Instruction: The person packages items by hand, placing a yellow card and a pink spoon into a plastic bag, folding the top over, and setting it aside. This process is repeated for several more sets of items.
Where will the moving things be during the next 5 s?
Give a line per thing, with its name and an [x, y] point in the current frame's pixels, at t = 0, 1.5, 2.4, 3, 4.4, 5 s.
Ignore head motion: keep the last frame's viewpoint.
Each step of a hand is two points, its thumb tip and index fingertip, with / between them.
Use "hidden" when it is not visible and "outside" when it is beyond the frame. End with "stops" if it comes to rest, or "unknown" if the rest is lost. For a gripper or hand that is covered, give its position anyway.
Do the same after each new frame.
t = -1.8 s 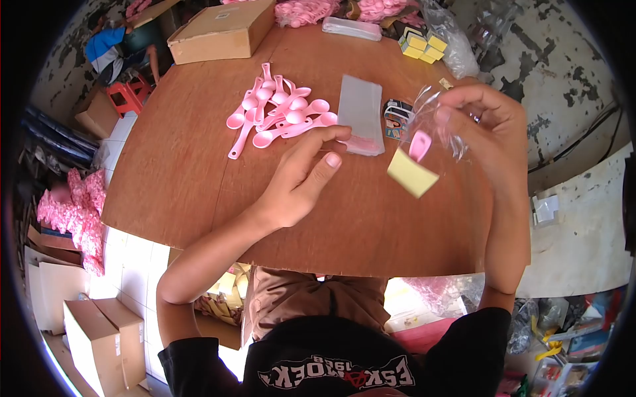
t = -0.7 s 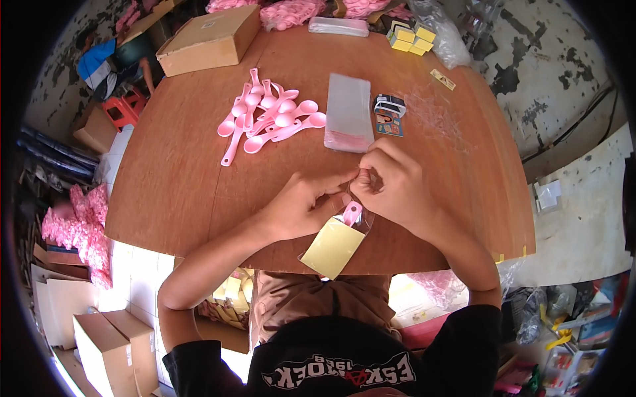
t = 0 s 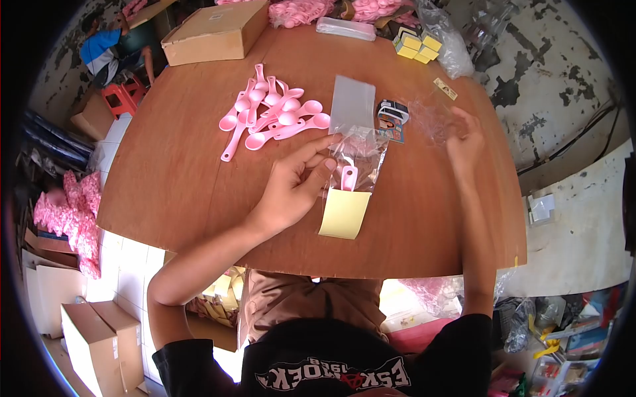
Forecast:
clear packet with yellow card and pink spoon: [349, 191] [348, 204] hidden hidden hidden hidden
clear plastic bag: hidden hidden [352, 115] [337, 183] [328, 201] [334, 199]
yellow card with printed front: [392, 131] [392, 131] [392, 131] [392, 131] [370, 153] [334, 204]
left hand: [332, 161]/[337, 137] [321, 171]/[342, 169] [231, 305]/[233, 285] [317, 179]/[343, 162] [336, 182]/[345, 165] [346, 186]/[353, 168]
right hand: [447, 121]/[451, 109] [378, 181]/[369, 177] [353, 157]/[355, 131] [361, 211]/[346, 185] [410, 153]/[414, 143] [359, 197]/[352, 183]

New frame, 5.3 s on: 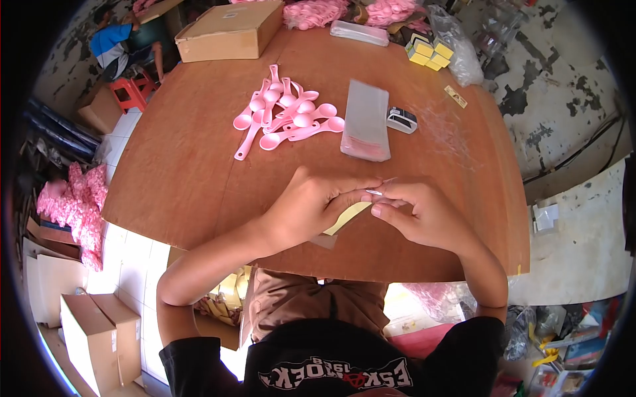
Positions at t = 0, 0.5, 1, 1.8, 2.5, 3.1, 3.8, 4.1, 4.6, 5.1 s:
clear plastic bag: [350, 210] [309, 209] [285, 210] [336, 224] [344, 226] [423, 124] [371, 236] [375, 247] [385, 247] [370, 214]
yellow card with printed front: [348, 215] [293, 235] [273, 240] [334, 246] [342, 255] [426, 140] [369, 264] [373, 273] [373, 275] [363, 245]
pink plastic spoon: [283, 136] [283, 136] [280, 126] [368, 196] [351, 204] [421, 126] [372, 243] [380, 244] [379, 258] [371, 223]
left hand: [364, 196]/[374, 177] [325, 226]/[321, 175] [301, 220]/[289, 173] [352, 229]/[350, 176] [364, 227]/[347, 161] [371, 232]/[340, 144] [374, 204]/[380, 188] [376, 223]/[382, 197] [370, 232]/[381, 210] [348, 202]/[353, 177]
right hand: [376, 209]/[368, 199] [343, 163]/[330, 158] [288, 122]/[284, 122] [384, 186]/[370, 176] [366, 187]/[365, 152] [447, 107]/[446, 85] [397, 200]/[400, 196] [400, 203]/[404, 191] [426, 202]/[431, 198] [469, 140]/[473, 125]

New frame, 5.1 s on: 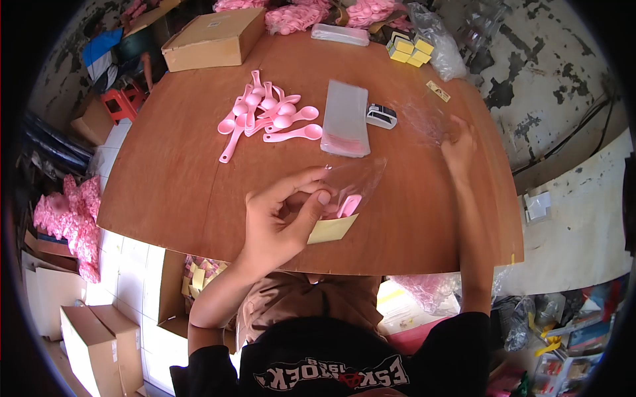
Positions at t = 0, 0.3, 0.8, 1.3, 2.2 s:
clear plastic bag: [343, 203] [347, 200] [333, 212] [330, 225] [326, 228]
yellow card with printed front: [331, 229] [337, 224] [328, 237] [329, 239] [324, 241]
left hand: [321, 192]/[324, 169] [326, 188]/[331, 163] [317, 191]/[319, 173] [306, 195]/[317, 191] [307, 206]/[318, 200]
right hand: [449, 130]/[453, 116] [367, 202]/[358, 180] [356, 196]/[348, 187] [361, 200]/[351, 198] [355, 217]/[348, 212]

